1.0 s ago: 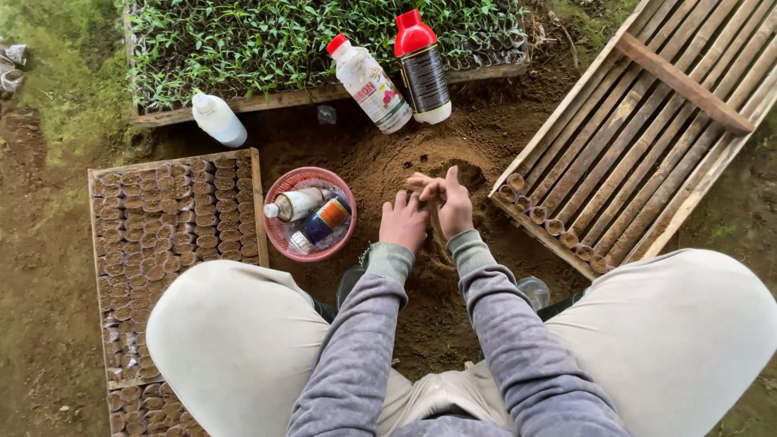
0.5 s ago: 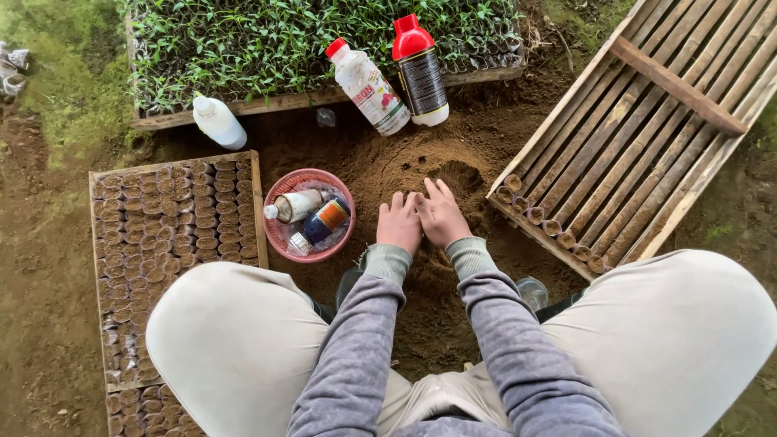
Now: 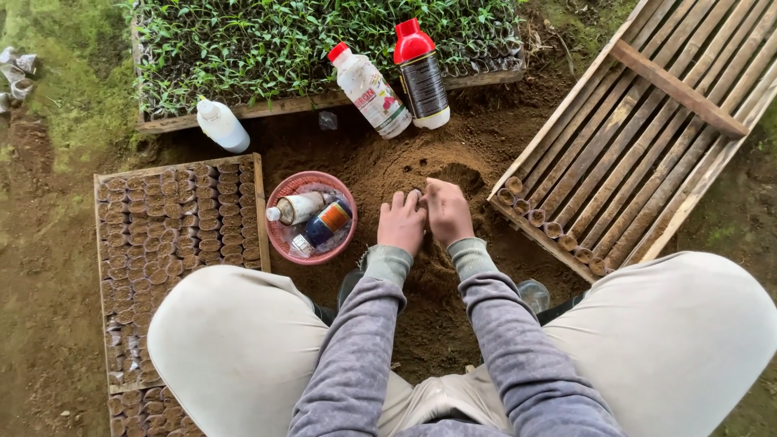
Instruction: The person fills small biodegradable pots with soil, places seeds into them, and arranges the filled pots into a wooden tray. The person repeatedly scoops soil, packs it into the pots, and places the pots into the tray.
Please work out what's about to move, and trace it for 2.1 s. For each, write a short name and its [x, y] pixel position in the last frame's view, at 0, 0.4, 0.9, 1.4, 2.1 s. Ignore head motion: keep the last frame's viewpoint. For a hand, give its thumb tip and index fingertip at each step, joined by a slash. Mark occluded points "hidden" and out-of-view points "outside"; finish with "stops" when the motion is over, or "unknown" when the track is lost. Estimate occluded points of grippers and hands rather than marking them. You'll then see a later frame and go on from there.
right hand: [429, 186]/[421, 187] [450, 183]/[442, 191] [449, 191]/[442, 191] [445, 160]/[418, 177] [426, 176]/[418, 195]

